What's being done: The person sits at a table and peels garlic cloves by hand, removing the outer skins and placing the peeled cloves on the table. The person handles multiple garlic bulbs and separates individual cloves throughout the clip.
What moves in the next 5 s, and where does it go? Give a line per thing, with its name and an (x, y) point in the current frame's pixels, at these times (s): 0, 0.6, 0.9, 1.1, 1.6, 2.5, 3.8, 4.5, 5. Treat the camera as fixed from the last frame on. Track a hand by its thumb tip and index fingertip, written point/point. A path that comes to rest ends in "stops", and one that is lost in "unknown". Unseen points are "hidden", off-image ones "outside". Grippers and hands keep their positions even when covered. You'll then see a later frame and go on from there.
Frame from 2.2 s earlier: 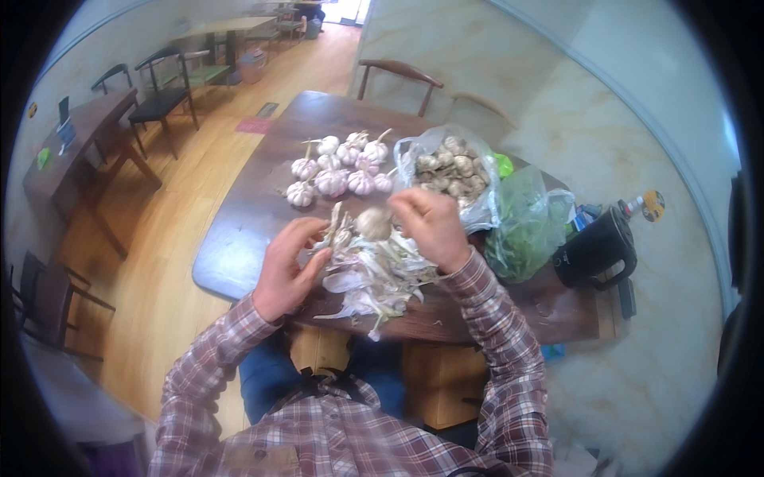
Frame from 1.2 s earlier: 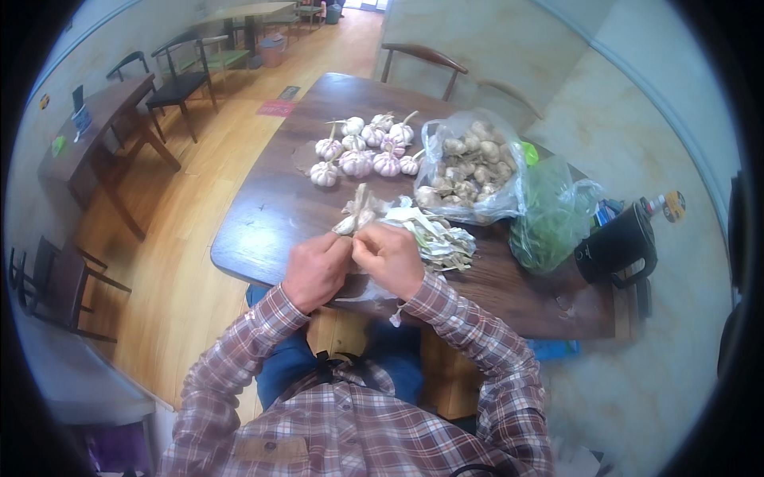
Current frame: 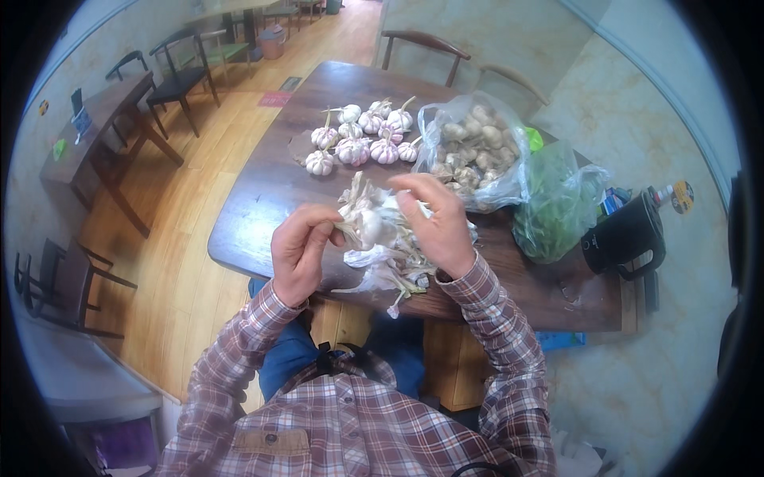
small white garlic bulb: (368, 223) (361, 233) (365, 239) (363, 237) (365, 244) (318, 178) (355, 230) (354, 243) (348, 245)
left hand: (327, 223)/(338, 218) (364, 218)/(362, 203) (362, 219)/(364, 210) (359, 217)/(362, 208) (365, 218)/(359, 216) (282, 205)/(293, 202) (364, 238)/(357, 209) (346, 237)/(368, 215) (330, 221)/(351, 220)
right hand: (399, 198)/(396, 184) (374, 221)/(375, 216) (376, 218)/(376, 214) (376, 217)/(377, 210) (378, 215)/(382, 209) (435, 181)/(429, 194) (378, 232)/(379, 228) (418, 216)/(404, 175) (394, 224)/(389, 217)

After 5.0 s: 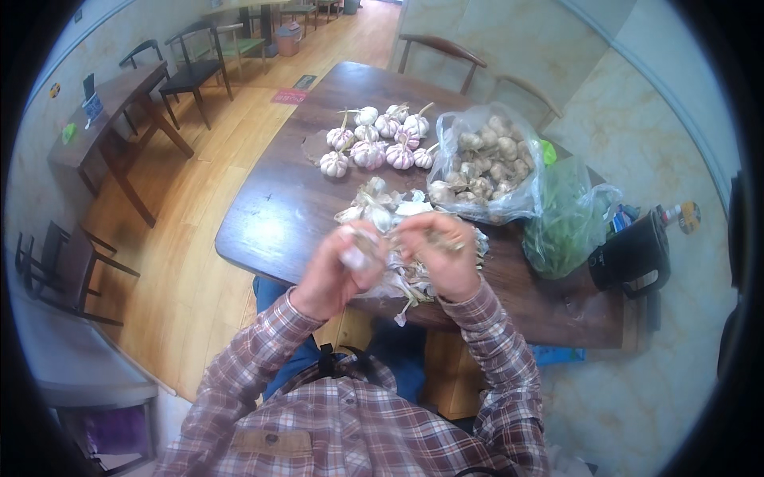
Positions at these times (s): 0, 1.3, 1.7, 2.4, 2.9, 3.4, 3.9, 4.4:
small white garlic bulb: (359, 250) (319, 146) stops
large purple-tinged garlic bulb: (442, 192) (441, 192) (449, 193) (358, 263) (359, 262) (364, 270) (368, 247) (344, 236)
left hand: (343, 225)/(363, 225) (328, 205)/(327, 184) (347, 249)/(349, 230) (354, 250)/(358, 235) (354, 246)/(357, 238) (358, 246)/(359, 240) (341, 231)/(347, 226) (294, 210)/(304, 217)
right hand: (408, 232)/(403, 224) (461, 197)/(460, 186) (466, 182)/(469, 177) (366, 244)/(364, 229) (367, 243)/(366, 234) (366, 239)/(370, 239) (390, 210)/(382, 216) (429, 211)/(423, 210)

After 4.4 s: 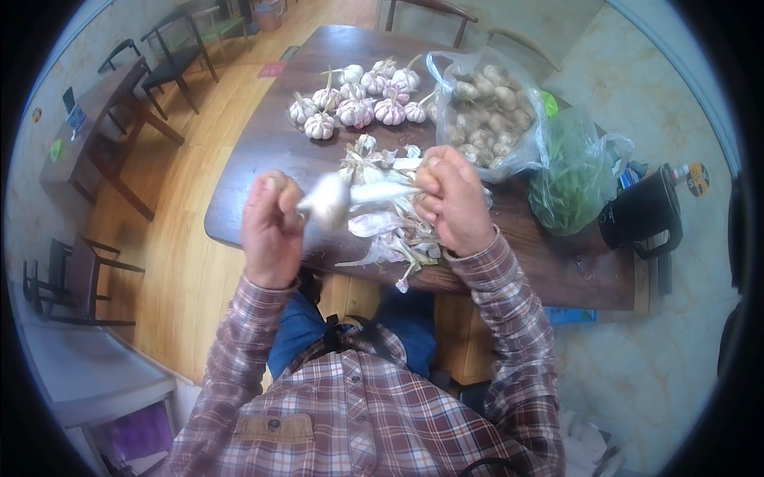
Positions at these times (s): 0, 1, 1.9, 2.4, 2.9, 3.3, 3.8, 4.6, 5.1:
large purple-tinged garlic bulb: (330, 200) (358, 199) (355, 227) (352, 230) (348, 226) (349, 233) (353, 212) (322, 213) (346, 199)
left hand: (274, 180)/(286, 186) (340, 200)/(342, 185) (346, 205)/(348, 199) (346, 205)/(346, 198) (342, 201)/(341, 199) (341, 203)/(335, 199) (296, 194)/(310, 197) (264, 173)/(278, 175) (327, 212)/(320, 175)
right hand: (423, 165)/(416, 165) (346, 222)/(359, 171) (358, 200)/(362, 191) (358, 196)/(363, 197) (354, 194)/(359, 192) (356, 185)/(355, 195) (398, 156)/(397, 166) (356, 201)/(349, 167) (342, 221)/(345, 172)

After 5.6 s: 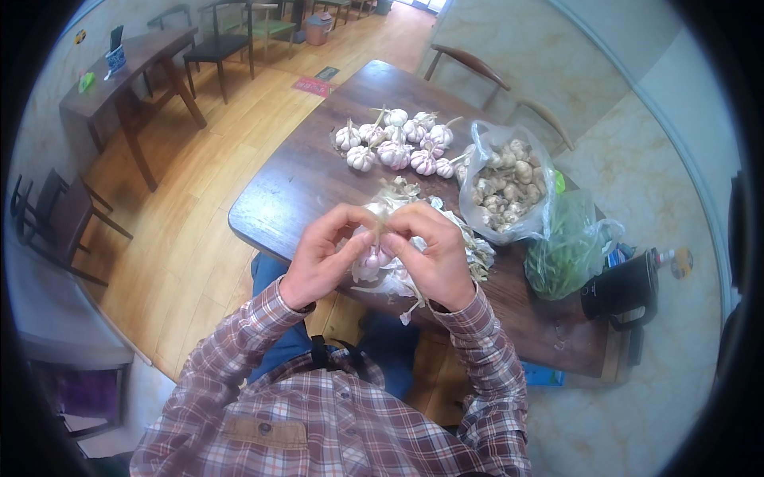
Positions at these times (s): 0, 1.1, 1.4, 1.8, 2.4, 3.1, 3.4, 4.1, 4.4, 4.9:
large purple-tinged garlic bulb: (376, 249) (393, 251) (345, 235) (382, 239) (389, 251) (383, 234) (382, 232) (381, 246) (382, 248) (383, 252)
left hand: (370, 237)/(375, 225) (377, 257)/(394, 224) (337, 260)/(349, 199) (375, 258)/(383, 220) (379, 256)/(383, 227) (356, 212)/(381, 214) (356, 214)/(379, 209) (391, 273)/(388, 222) stops
right hand: (387, 242)/(386, 226) (418, 231)/(411, 249) (475, 205)/(467, 222) (443, 227)/(456, 209) (408, 255)/(406, 237) (380, 250)/(389, 241) (377, 255)/(388, 241) (426, 219)/(435, 205) (386, 260)/(392, 247) (391, 260)/(393, 248)

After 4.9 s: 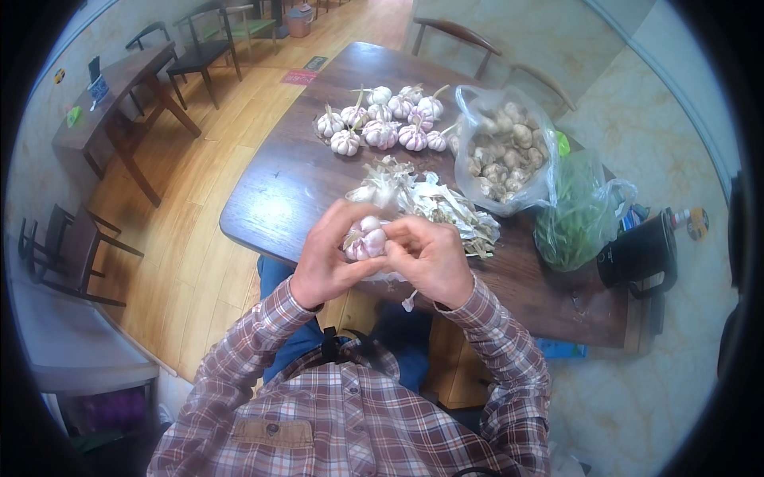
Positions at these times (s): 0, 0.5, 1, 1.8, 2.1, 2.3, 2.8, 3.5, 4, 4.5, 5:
large purple-tinged garlic bulb: (366, 240) (368, 243) (370, 246) (331, 183) (318, 92) (330, 92) (351, 102) stops
garlic bulb with long stem: hidden hidden hidden hidden hidden hidden hidden (509, 155) (462, 221) (475, 282) (459, 282)
pile of papery garlic skins: (424, 216) (424, 216) (424, 216) (424, 216) (424, 216) (424, 216) (424, 216) (433, 231) (441, 216) stops
left hand: (383, 260)/(376, 211) (380, 259)/(376, 212) (390, 267)/(378, 218) (349, 205)/(333, 163) (328, 106)/(319, 83) (341, 99)/(334, 90) (345, 81)/(343, 80) (380, 279)/(400, 185) (436, 256)/(443, 187) (384, 280)/(411, 207) (385, 255)/(396, 215)
right hand: (384, 246)/(385, 232) (384, 244)/(388, 229) (392, 242)/(389, 235) (431, 218)/(431, 211) (464, 200)/(467, 203) (479, 194)/(481, 192) (493, 180)/(500, 171) (520, 158)/(517, 153) (481, 218)/(478, 212) (497, 274)/(493, 268) (476, 278)/(472, 271)

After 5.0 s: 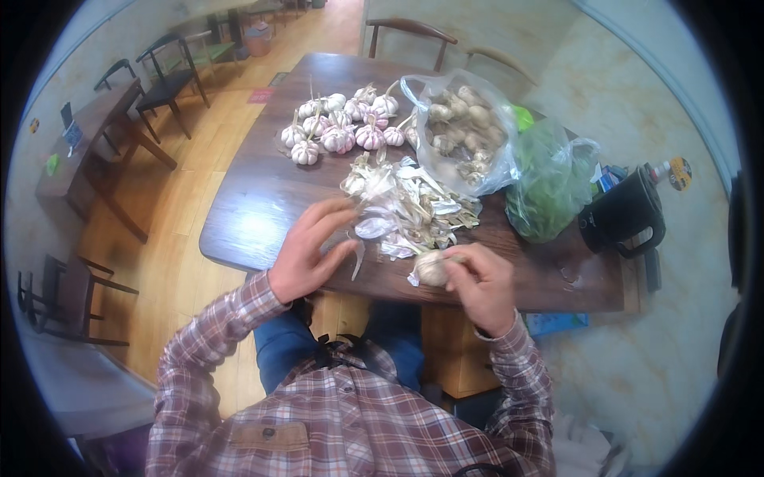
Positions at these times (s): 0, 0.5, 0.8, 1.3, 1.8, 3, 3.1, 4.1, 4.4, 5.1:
garlic bulb with long stem: (431, 268) (318, 264) (321, 268) (325, 258) (319, 236) (313, 264) (314, 267) (267, 255) (316, 260) (332, 298)
left hand: (355, 253)/(358, 213) (316, 258)/(317, 240) (319, 259)/(319, 243) (319, 264)/(323, 251) (273, 253)/(274, 247) (298, 265)/(296, 259) (302, 266)/(300, 260) (249, 249)/(264, 234) (308, 250)/(318, 241) (335, 297)/(338, 283)
right hand: (447, 262)/(442, 255) (324, 253)/(323, 243) (328, 254)/(325, 245) (333, 252)/(334, 249) (373, 226)/(364, 231) (325, 264)/(331, 265) (327, 264)/(332, 265) (421, 226)/(402, 230) (392, 220)/(389, 198) (342, 279)/(339, 277)

